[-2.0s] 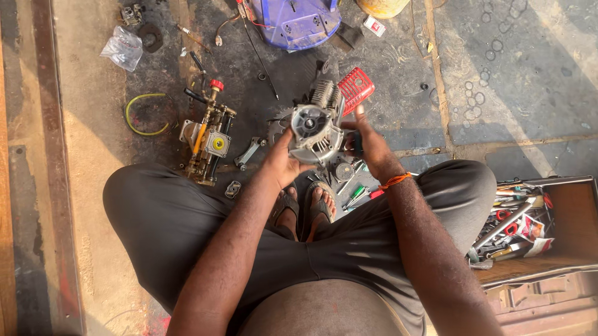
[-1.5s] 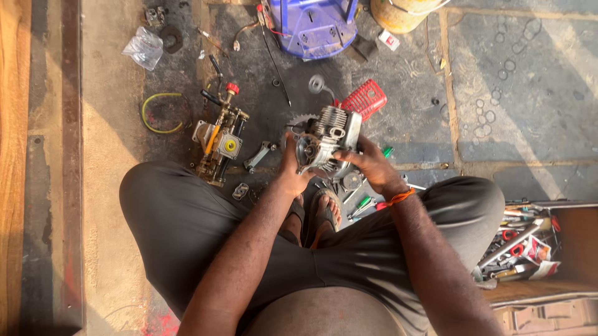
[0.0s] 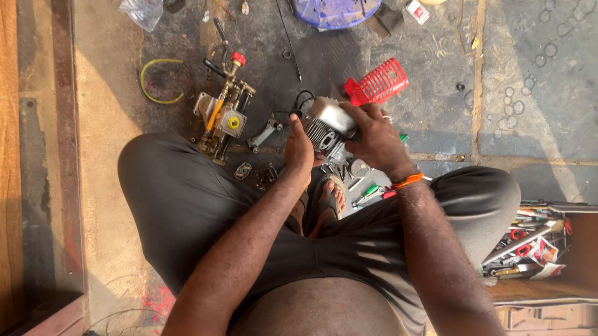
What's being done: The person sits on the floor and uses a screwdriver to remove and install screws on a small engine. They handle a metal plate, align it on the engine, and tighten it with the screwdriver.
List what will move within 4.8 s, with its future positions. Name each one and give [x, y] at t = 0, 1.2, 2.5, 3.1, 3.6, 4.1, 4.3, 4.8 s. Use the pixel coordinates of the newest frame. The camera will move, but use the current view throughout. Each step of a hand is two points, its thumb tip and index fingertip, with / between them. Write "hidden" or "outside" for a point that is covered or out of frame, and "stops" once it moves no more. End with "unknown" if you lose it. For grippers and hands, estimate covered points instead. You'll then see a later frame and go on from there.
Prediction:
flat grey metal gasket plate: hidden hidden hidden hidden [534, 147] [328, 172] [330, 171] [328, 146]
left hand: [295, 117]/[301, 127] [318, 118]/[298, 123] [141, 162]/[132, 161] [145, 154]/[130, 154] [262, 149]/[229, 122] [331, 149]/[334, 154] [326, 160]/[331, 159] [317, 142]/[313, 137]
right hand: [349, 150]/[345, 105] [354, 135]/[354, 106] [359, 154]/[358, 147] [356, 170]/[356, 151] [542, 153]/[542, 149] [336, 197]/[332, 177] [339, 175]/[349, 158] [346, 153]/[345, 151]

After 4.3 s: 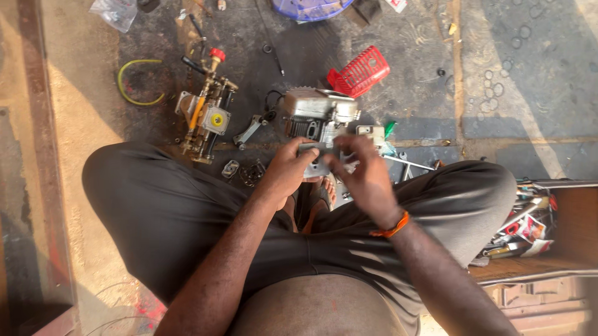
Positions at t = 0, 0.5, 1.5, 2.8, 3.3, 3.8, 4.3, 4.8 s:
flat grey metal gasket plate: [318, 160] [315, 137] [317, 135] stops
left hand: [314, 151]/[319, 149] [304, 133]/[299, 129] [307, 134]/[291, 124] [160, 133]/[119, 115] [172, 135]/[124, 120] [176, 129]/[130, 120] [162, 130]/[116, 120] [162, 133]/[115, 122]
right hand: [327, 163]/[335, 146] [334, 143]/[332, 141] [330, 137]/[334, 143] [342, 136]/[345, 132] [328, 163]/[333, 160] [327, 153]/[333, 154] [382, 94]/[376, 100] [360, 139]/[372, 125]

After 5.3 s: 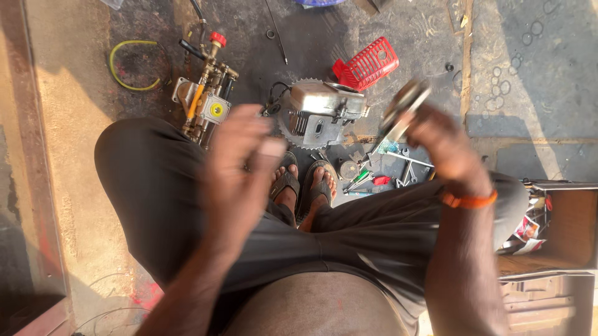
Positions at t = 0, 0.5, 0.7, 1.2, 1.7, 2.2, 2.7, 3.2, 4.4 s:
box-shaped metal muffler: [404, 110] [325, 173] [325, 173] [331, 175] [324, 175] [320, 177] [331, 176] [339, 173] [333, 160]
long dark screw: hidden hidden hidden hidden hidden [375, 129] [379, 127] [379, 115] hidden
left hand: [275, 151]/[264, 130] [311, 160]/[321, 160] [313, 159]/[321, 158] [317, 160]/[323, 159] [310, 159]/[318, 156] [322, 167]/[318, 166] [317, 164]/[324, 164] [323, 165]/[330, 162] [322, 158]/[325, 143]
right hand: [403, 118]/[393, 117] [352, 162]/[342, 147] [360, 153]/[355, 145] [344, 162]/[346, 151] [327, 166]/[326, 151] [410, 82]/[414, 86] [370, 133]/[384, 136] [374, 124]/[380, 126] [336, 176]/[351, 164]

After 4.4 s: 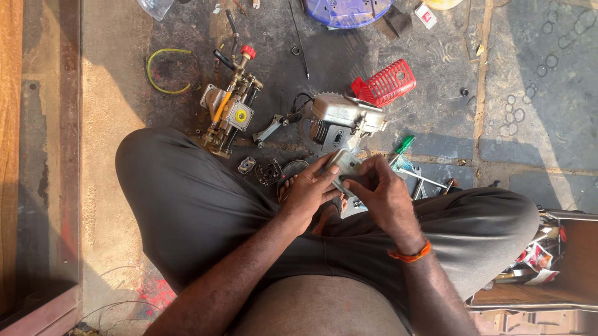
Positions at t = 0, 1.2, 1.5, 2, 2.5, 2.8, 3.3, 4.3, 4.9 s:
box-shaped metal muffler: [346, 171] [351, 167] [354, 168] [354, 160] [347, 145] [345, 141] [342, 138] [338, 140] [336, 137]
left hand: [335, 168]/[339, 155] [349, 181]/[334, 165] [351, 186]/[336, 170] [351, 180]/[334, 163] [344, 163]/[321, 146] [341, 155]/[318, 139] [342, 159]/[341, 115] [334, 162]/[332, 118] [339, 162]/[333, 148]
right hand: [348, 186]/[363, 177] [360, 181]/[364, 158] [362, 181]/[366, 159] [358, 168]/[364, 146] [351, 151]/[360, 134] [350, 146]/[355, 140] [350, 131]/[361, 139] [342, 139]/[352, 142] [341, 134]/[354, 147]

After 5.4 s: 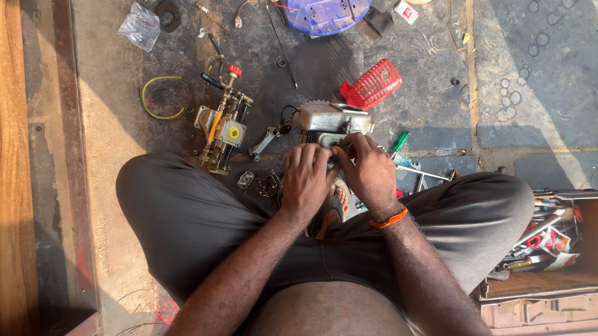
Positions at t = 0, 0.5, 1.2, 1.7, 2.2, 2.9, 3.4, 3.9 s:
right hand: [335, 150]/[349, 145] [333, 143]/[344, 152] [342, 141]/[354, 148] [463, 161]/[488, 161] [469, 165]/[487, 175] [355, 151]/[367, 144] [336, 146]/[346, 149] [335, 147]/[350, 148]

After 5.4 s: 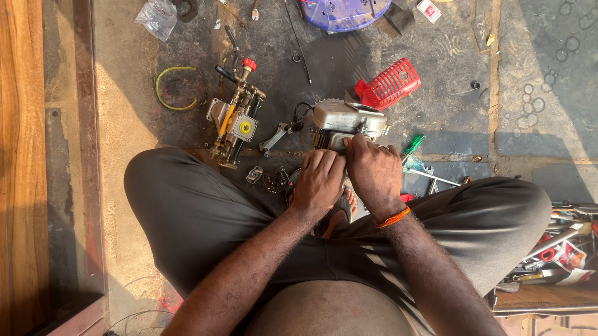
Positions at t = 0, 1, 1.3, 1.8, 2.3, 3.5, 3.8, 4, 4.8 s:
box-shaped metal muffler: [339, 143] [349, 149] [352, 150] [352, 150] [352, 150] [362, 150] stops
teal-handled screwdriver: hidden hidden [427, 221] [414, 220] hidden [381, 156] [386, 155] [393, 165] [382, 172]
left hand: [342, 169]/[342, 160] [321, 165]/[317, 161] [305, 160]/[303, 152] [263, 143]/[255, 138] [334, 140]/[326, 133] [365, 151]/[358, 133] [370, 154]/[362, 135] [376, 158]/[371, 140] [370, 160]/[366, 146]
right hand: [348, 144]/[358, 152] [480, 189]/[503, 171] [401, 243]/[374, 235] [395, 226]/[403, 226] [468, 190]/[447, 182] [412, 181]/[396, 155] [407, 184]/[411, 143] [378, 181]/[400, 118] [387, 201]/[383, 160]

